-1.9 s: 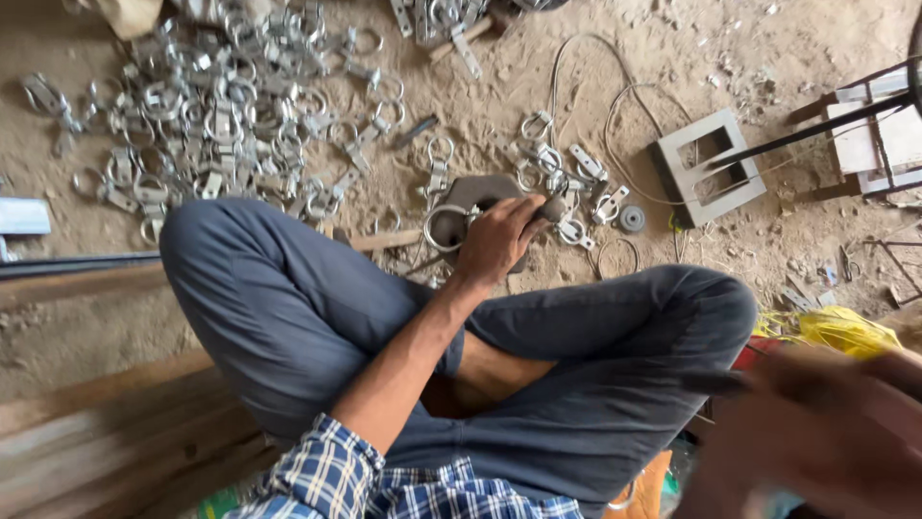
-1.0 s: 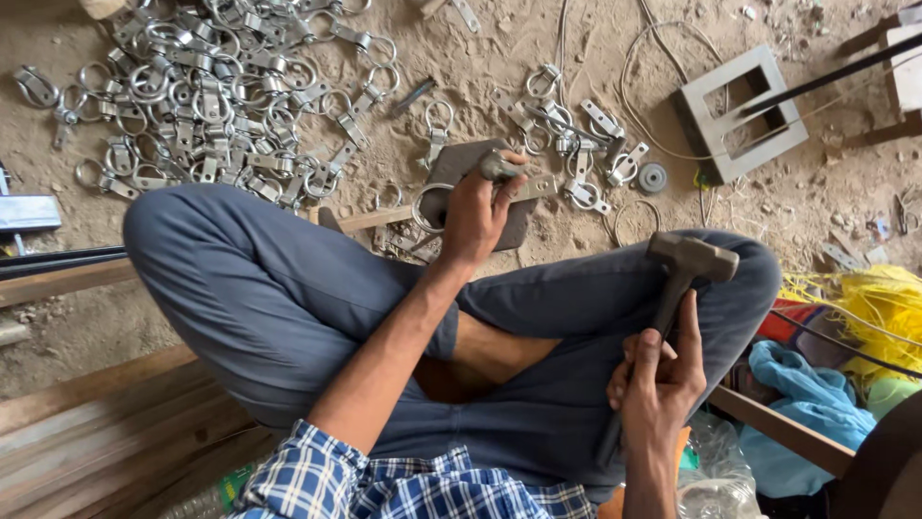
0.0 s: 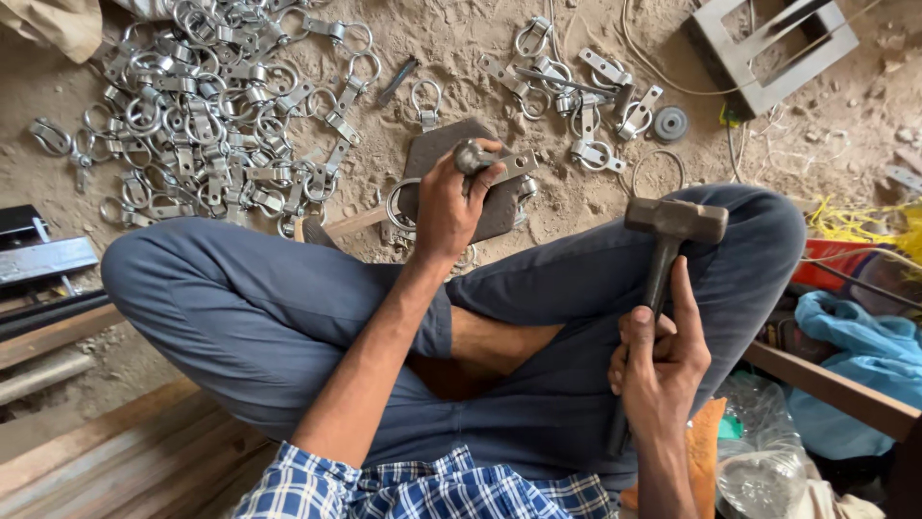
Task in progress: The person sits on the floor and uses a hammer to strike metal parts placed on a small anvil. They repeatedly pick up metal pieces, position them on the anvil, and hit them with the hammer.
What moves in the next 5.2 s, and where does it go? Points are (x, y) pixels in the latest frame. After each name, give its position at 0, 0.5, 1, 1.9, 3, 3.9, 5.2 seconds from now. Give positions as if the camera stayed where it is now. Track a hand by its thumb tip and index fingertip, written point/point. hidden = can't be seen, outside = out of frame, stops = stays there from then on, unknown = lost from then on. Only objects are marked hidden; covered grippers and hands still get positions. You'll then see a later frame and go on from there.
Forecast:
small sledge hammer: (661, 270) (663, 254) (661, 245) (654, 240) (561, 204) (675, 277) (680, 264)
steel punch: (474, 159) (481, 161) (478, 162) (478, 162) (509, 162) (484, 166) (498, 159)
metal strap with ring: (454, 187) (466, 171) (474, 160) (478, 153) (425, 191) (433, 198) (458, 183)
left hand: (502, 167)/(497, 153) (510, 163)/(501, 149) (511, 158)/(498, 139) (514, 159)/(501, 140) (525, 175)/(514, 148) (503, 175)/(496, 158) (525, 168)/(510, 154)
right hand: (636, 308)/(684, 261) (639, 293)/(684, 250) (641, 285)/(679, 245) (638, 279)/(672, 241) (569, 265)/(589, 201) (660, 322)/(695, 272) (678, 310)/(697, 264)

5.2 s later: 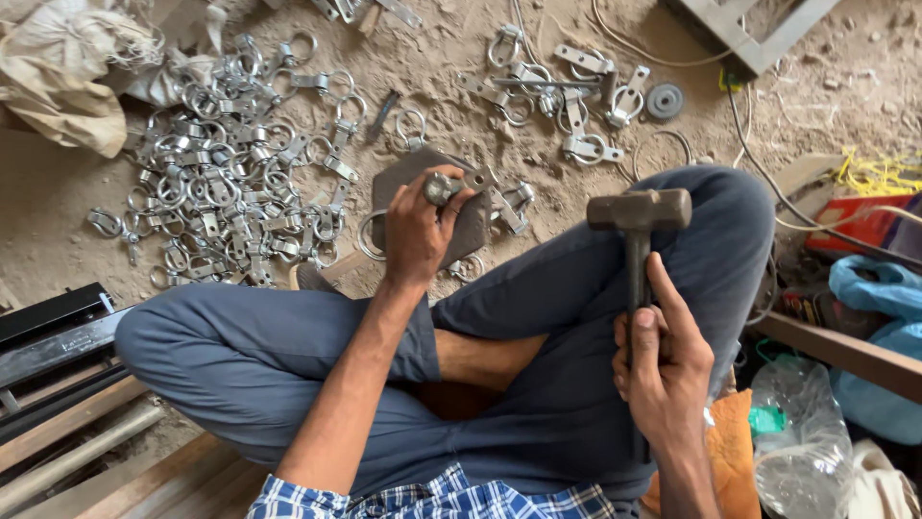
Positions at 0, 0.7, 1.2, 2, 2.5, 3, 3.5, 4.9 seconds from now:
small sledge hammer: (637, 262) (567, 245) (481, 214) (547, 208) (624, 264) (616, 264) (606, 268) (600, 249)
steel punch: (445, 187) (464, 175) (478, 173) (478, 159) (494, 139) (536, 124) (287, 185) (338, 246)
left hand: (472, 191)/(458, 180) (480, 186)/(462, 169) (486, 186)/(469, 160) (485, 172)/(467, 148) (499, 170)/(487, 156) (517, 154)/(504, 127) (330, 185)/(332, 186) (358, 245)/(352, 232)
right hand: (640, 311)/(657, 259) (564, 299)/(591, 237) (493, 257)/(501, 229) (554, 256)/(546, 278) (634, 296)/(608, 310) (626, 301)/(602, 315) (614, 299)/(589, 317) (610, 279)/(593, 300)

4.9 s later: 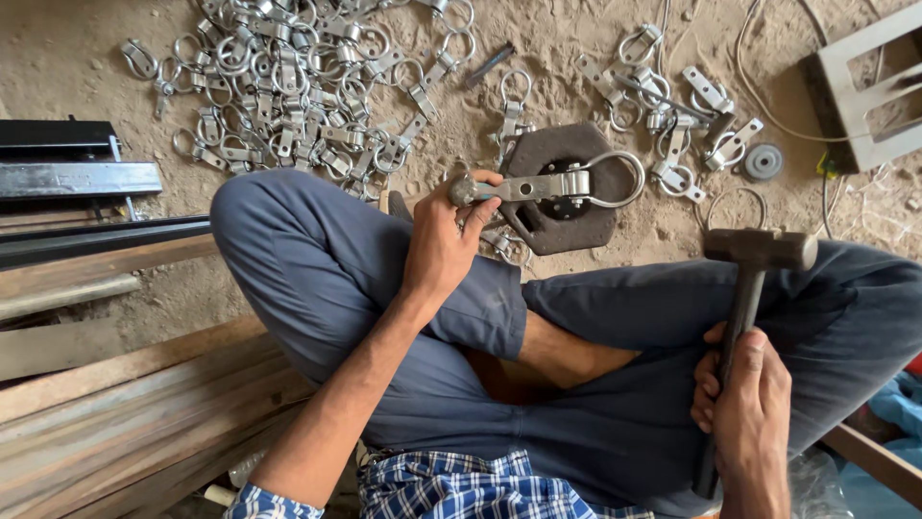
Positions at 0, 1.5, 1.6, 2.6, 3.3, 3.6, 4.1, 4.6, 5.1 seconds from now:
small sledge hammer: (748, 296) (599, 246) (564, 244) (757, 242) (694, 220) (671, 197) (674, 182) (666, 190) (687, 208)
steel punch: (474, 192) (527, 184) (512, 162) (531, 179) (474, 143) (443, 139) (445, 136) (444, 138) (454, 170)
metal strap with ring: (565, 183) (567, 192) (561, 190) (583, 195) (583, 191) (567, 184) (556, 182) (553, 188) (559, 190)
left hand: (499, 199)/(494, 183) (527, 199)/(521, 179) (527, 196)/(522, 179) (537, 193)/(527, 163) (488, 159)/(495, 146) (455, 151)/(465, 152) (462, 154)/(468, 159) (457, 153)/(467, 159) (476, 182)/(477, 175)
right hand: (758, 329)/(709, 340) (589, 313)/(599, 316) (568, 310)/(580, 315) (742, 229)/(724, 237) (674, 214)/(669, 223) (639, 203)/(650, 197) (628, 217)/(641, 192) (620, 223)/(635, 203) (643, 221)/(661, 211)

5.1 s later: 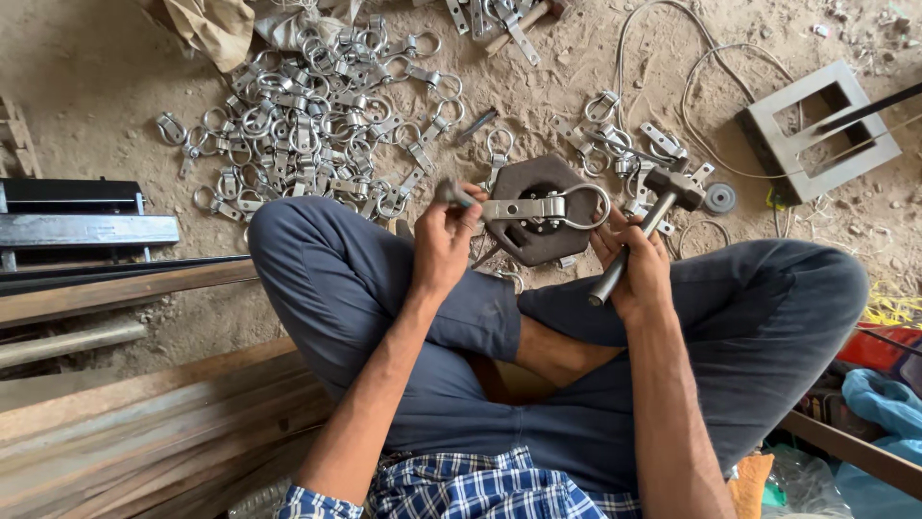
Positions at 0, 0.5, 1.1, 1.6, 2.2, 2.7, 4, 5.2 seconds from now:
small sledge hammer: (653, 219) (651, 221) (688, 205) (792, 229) (632, 288) (674, 292) (725, 268) (668, 298)
steel punch: (457, 195) (466, 203) (492, 205) (513, 205) (494, 203) (469, 202) (510, 210) (473, 198)
left hand: (476, 203)/(476, 198) (489, 212)/(484, 203) (508, 216)/(500, 203) (515, 218)/(507, 196) (507, 215)/(504, 203) (489, 209)/(485, 200) (513, 223)/(506, 199) (491, 205)/(487, 196)
right hand: (619, 233)/(632, 223) (613, 238)/(629, 226) (632, 240)/(645, 231) (655, 302)/(633, 305) (643, 323)/(613, 338) (686, 320)/(645, 333) (674, 347)/(635, 344) (681, 334)/(640, 350)

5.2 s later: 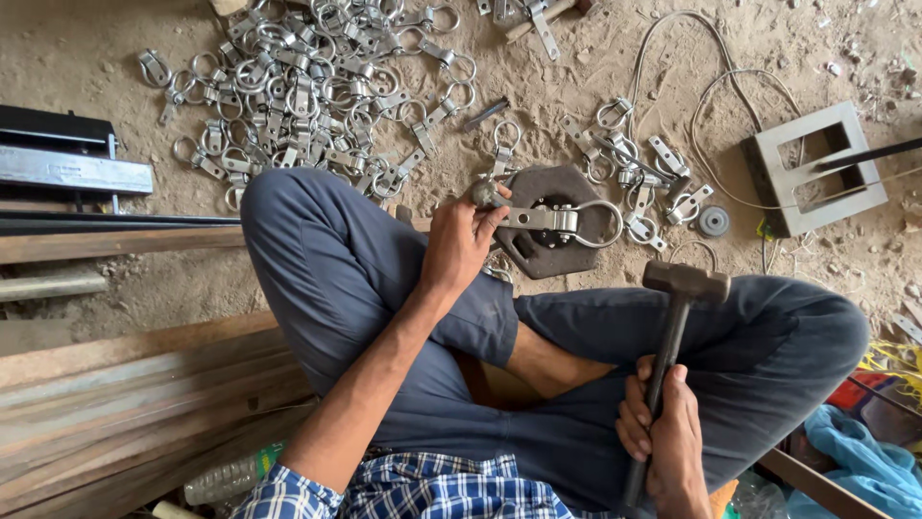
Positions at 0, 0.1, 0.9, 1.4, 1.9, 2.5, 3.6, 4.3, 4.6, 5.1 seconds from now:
small sledge hammer: (674, 324) (673, 322) (566, 239) (882, 412) (690, 300) (689, 301) (640, 287) (566, 233) stops
steel punch: (490, 195) (488, 195) (512, 204) (529, 204) (508, 200) (480, 212) (506, 210) (510, 211) stops
left hand: (508, 205)/(505, 195) (510, 205)/(506, 195) (523, 217)/(516, 196) (530, 219)/(522, 196) (519, 215)/(514, 199) (498, 222)/(494, 209) (511, 225)/(502, 211) (520, 220)/(512, 194) stops
right hand: (683, 363)/(638, 373) (683, 362)/(637, 373) (578, 295)/(562, 316) (765, 350)/(709, 346) (688, 341)/(650, 359) (691, 338)/(652, 353) (650, 338)/(619, 358) (578, 290)/(570, 318) (585, 290)/(590, 313) (582, 293)/(580, 314)

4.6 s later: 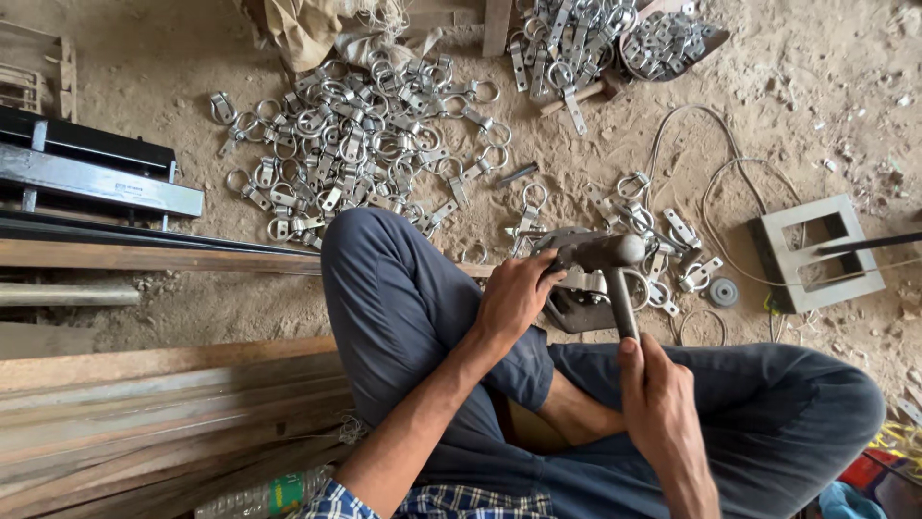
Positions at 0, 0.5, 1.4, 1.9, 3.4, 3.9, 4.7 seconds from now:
small sledge hammer: (617, 288) (621, 286) (832, 394) (674, 350) (697, 283) (678, 251) (664, 245)
steel punch: (556, 264) (561, 262) (568, 259) (563, 264) (542, 204) stops
metal strap with ring: (592, 283) (593, 281) (600, 280) (592, 288) (570, 283) (569, 273) (566, 265)
dark hexagonal anvil block: (579, 285) (579, 285) (579, 285) (579, 285) (579, 285) (591, 271) (588, 270)
left hand: (567, 273)/(557, 254) (566, 273)/(560, 252) (569, 275)/(560, 255) (564, 277)/(556, 261) (562, 243)/(538, 223) (570, 239)/(552, 236) (565, 229)/(552, 224)
right hand: (630, 341)/(632, 363) (630, 343)/(624, 363) (720, 392)/(717, 378) (681, 398)/(656, 418) (643, 314)/(652, 303) (639, 292)/(652, 279) (630, 289)/(635, 265)

